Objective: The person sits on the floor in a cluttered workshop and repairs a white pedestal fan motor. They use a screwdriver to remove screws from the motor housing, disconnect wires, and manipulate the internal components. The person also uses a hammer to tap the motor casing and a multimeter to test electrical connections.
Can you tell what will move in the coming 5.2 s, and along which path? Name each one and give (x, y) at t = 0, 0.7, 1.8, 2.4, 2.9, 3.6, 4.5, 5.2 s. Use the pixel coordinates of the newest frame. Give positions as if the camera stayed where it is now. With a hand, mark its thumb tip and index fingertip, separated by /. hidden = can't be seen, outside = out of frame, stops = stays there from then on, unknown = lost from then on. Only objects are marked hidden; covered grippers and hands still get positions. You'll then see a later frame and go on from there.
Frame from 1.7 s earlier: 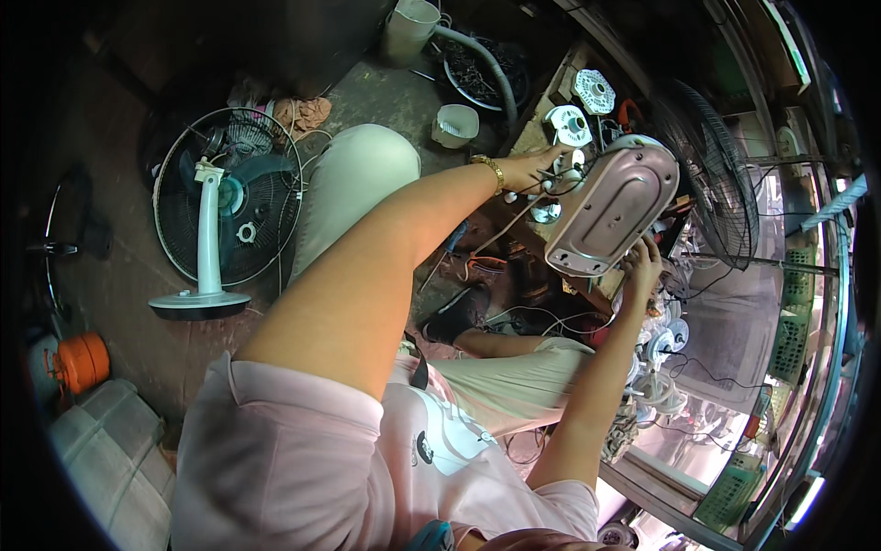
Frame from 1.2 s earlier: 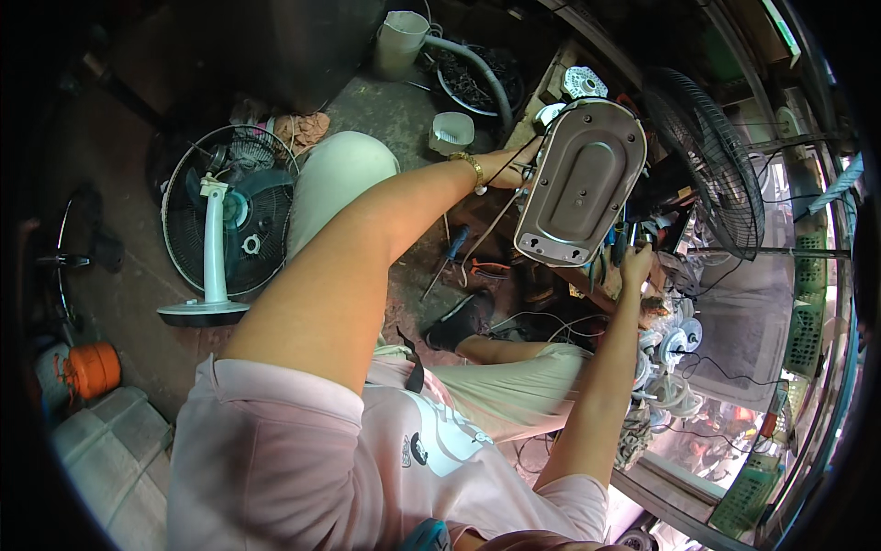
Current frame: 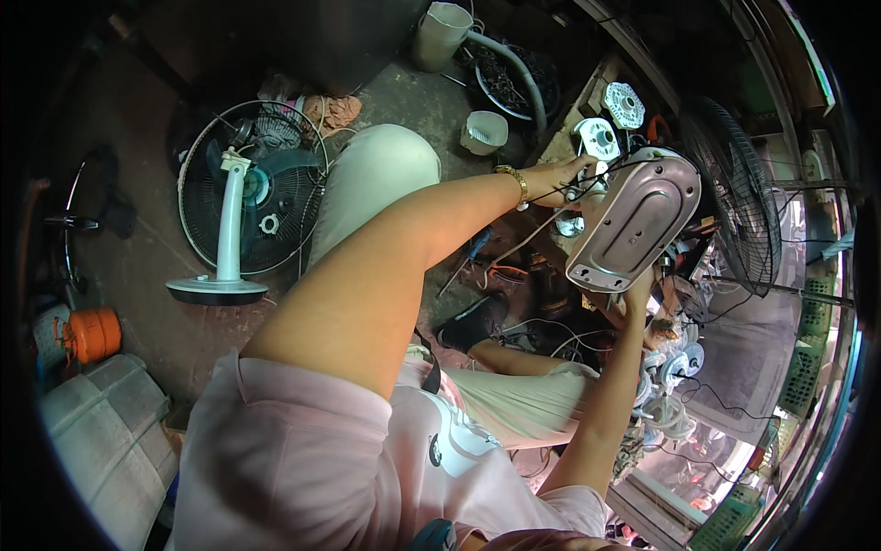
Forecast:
white fan stand with motor: (626, 218) (634, 229) (637, 236) stops
right hand: (624, 265)/(638, 251) (709, 271)/(725, 262) (717, 274)/(733, 265) (714, 276)/(731, 268) (713, 277)/(729, 270) (712, 275)/(725, 269) (721, 271)/(722, 250) (721, 274)/(725, 251)

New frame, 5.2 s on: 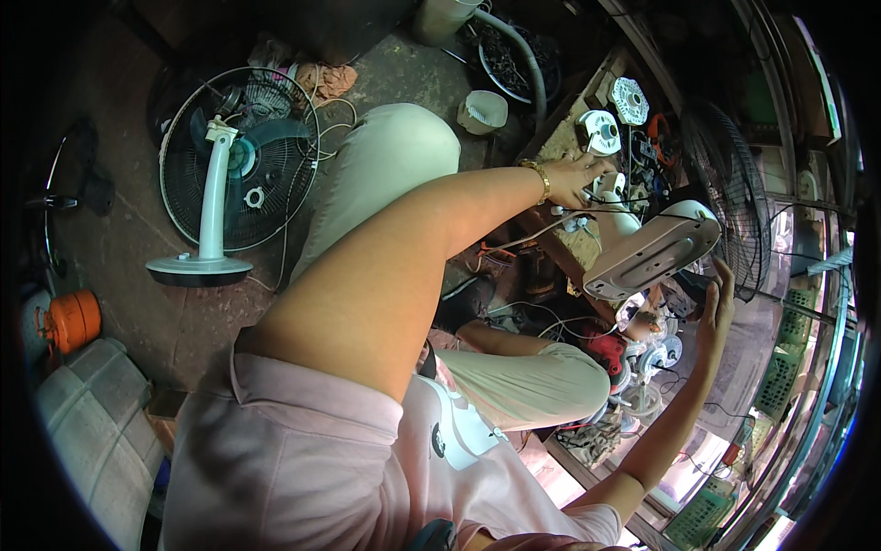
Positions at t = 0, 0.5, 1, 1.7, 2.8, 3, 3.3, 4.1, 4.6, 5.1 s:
white fan stand with motor: (629, 237) (615, 250) (623, 251) (619, 247) (609, 265) (611, 261) stops
dark blue-handled screwdriver: (692, 278) (695, 295) (687, 298) (683, 295) (680, 313) (681, 313) (681, 306) (679, 311) (679, 312) (654, 318)
left hand: (582, 209)/(615, 172) (584, 221)/(617, 188) stops
right hand: (714, 282)/(719, 261) (714, 296)/(717, 278) (700, 296)/(707, 279) (703, 298)/(712, 277) (691, 304)/(699, 290) (687, 317)/(696, 303) (692, 309)/(699, 298) (687, 314)/(692, 310) (678, 315)/(689, 310) (673, 330)/(669, 332)

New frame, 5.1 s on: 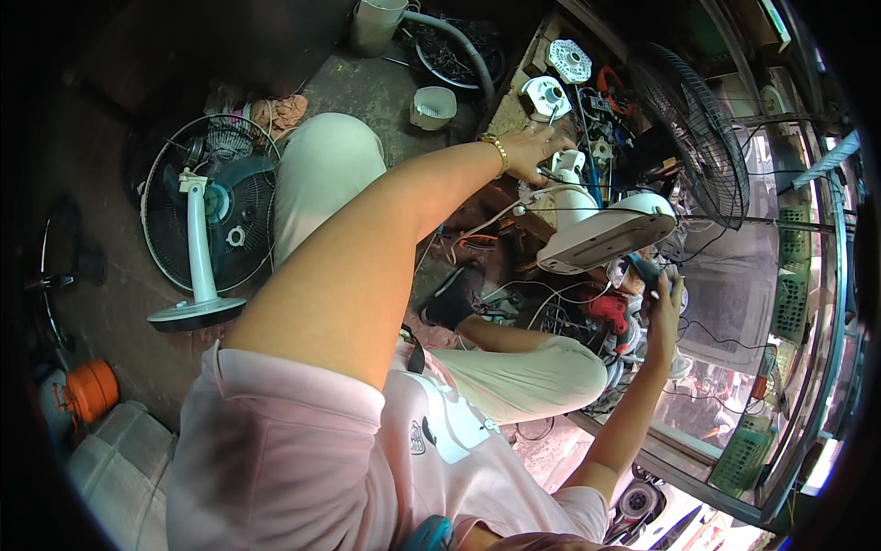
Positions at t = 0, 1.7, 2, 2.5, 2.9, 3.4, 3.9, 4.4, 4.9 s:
white fan stand with motor: (584, 216) (573, 179) (566, 179) (555, 177) (529, 153) (584, 181) (593, 197) (578, 221) (573, 244)
dark blue-handled screwdriver: (641, 269) (616, 218) stops
turquoise keypad phone: hidden (579, 277) (586, 277) (595, 282) (636, 275) (637, 262) (640, 266) (646, 274) (646, 274)
left hand: (548, 188)/(574, 151) (524, 173)/(553, 131) (521, 166)/(552, 129) (521, 173)/(544, 129) (502, 162)/(515, 139) (531, 174)/(550, 120) (532, 184)/(561, 130) (520, 158)/(504, 121) (532, 133)/(540, 150)
right hand: (665, 277)/(662, 280) (598, 317)/(592, 271) (600, 308)/(598, 274) (615, 307)/(612, 282) (629, 285)/(640, 284) (632, 261)/(647, 262) (652, 199)/(652, 177) (661, 246)/(643, 230) (640, 307)/(627, 274)

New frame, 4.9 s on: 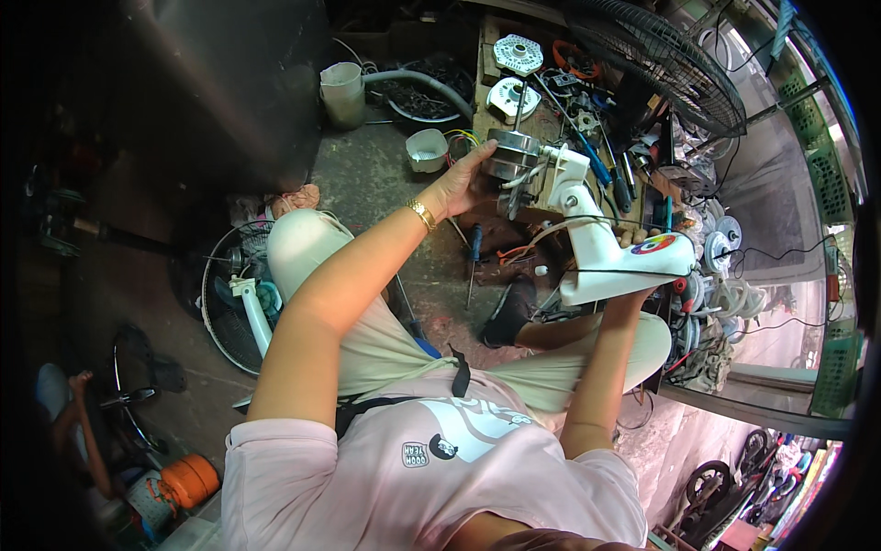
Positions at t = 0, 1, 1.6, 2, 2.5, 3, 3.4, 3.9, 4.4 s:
white fan stand with motor: (581, 223) (541, 234) (518, 222) (512, 224) (492, 164) (537, 181) (539, 219) (510, 216) (506, 222)
left hand: (494, 140)/(516, 151) (483, 155)/(497, 166) (452, 141)/(467, 151) (449, 143)/(463, 152) (441, 74)/(453, 93) (499, 57)/(509, 79) (515, 129)/(504, 94) (511, 150)/(496, 125) (513, 164)/(492, 136)
right hand: (675, 256)/(649, 229) (605, 268)/(584, 252) (597, 387)/(615, 381) (600, 402)/(624, 335) (480, 162)/(499, 102) (526, 164)/(544, 110) (532, 205)/(527, 170) (522, 201)/(491, 203) (542, 209)/(512, 223)

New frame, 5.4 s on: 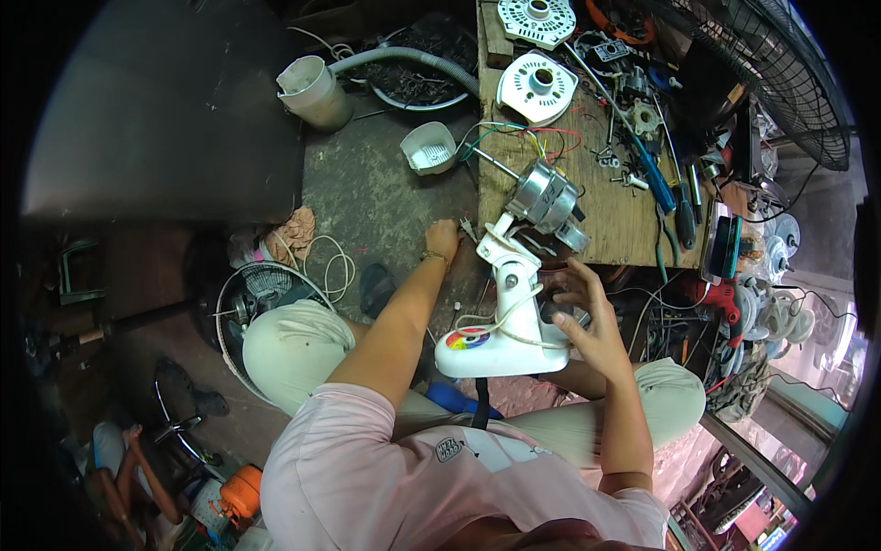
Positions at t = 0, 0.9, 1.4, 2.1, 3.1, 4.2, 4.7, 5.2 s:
long blue and black screwdriver: hidden hidden hidden hidden hidden (641, 386) (608, 277) (610, 276)
small screw: hidden hidden (530, 281) hidden hidden hidden (467, 203) (468, 210)
left hand: (454, 230)/(452, 231) (474, 215)/(472, 220) (523, 288)/(525, 288) (426, 205)/(437, 229) (431, 204)/(443, 195) (432, 194)/(441, 181) (448, 203)/(463, 195) (448, 208)/(466, 202)
right hand: (553, 319)/(571, 261) (562, 284)/(561, 268) (536, 295)/(535, 285) (463, 385)/(468, 380) (439, 356)/(445, 350) (654, 453)/(673, 448) (648, 394)/(687, 415) (647, 381)/(683, 401)

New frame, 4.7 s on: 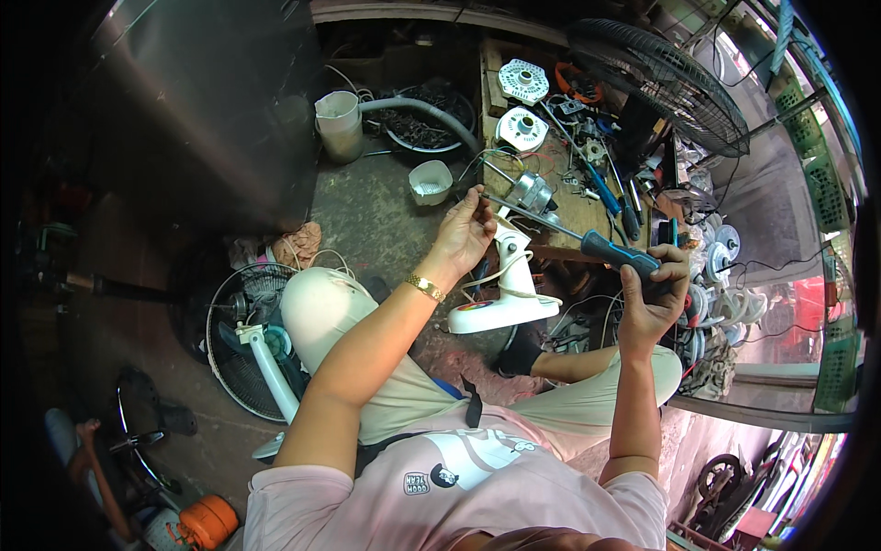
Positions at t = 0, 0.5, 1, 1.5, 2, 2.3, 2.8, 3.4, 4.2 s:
long blue and black screwdriver: (578, 238) (580, 242) (582, 221) (523, 202) (494, 204) (504, 204) (508, 206) (510, 213) (525, 214)
small screw: (482, 193) (483, 196) (482, 189) (489, 217) (492, 225) stops
left hand: (470, 191)/(479, 189) (471, 193)/(481, 192) (471, 188)/(479, 185) (488, 222)/(489, 216) (487, 229)/(486, 224) stops
right hand: (623, 268)/(654, 276) (620, 271)/(649, 278) (637, 229)/(650, 232) (541, 189)/(555, 168) (491, 200)/(487, 179) (498, 201)/(503, 176) (506, 203)/(511, 175) (519, 211)/(506, 191) (542, 221)/(546, 201)

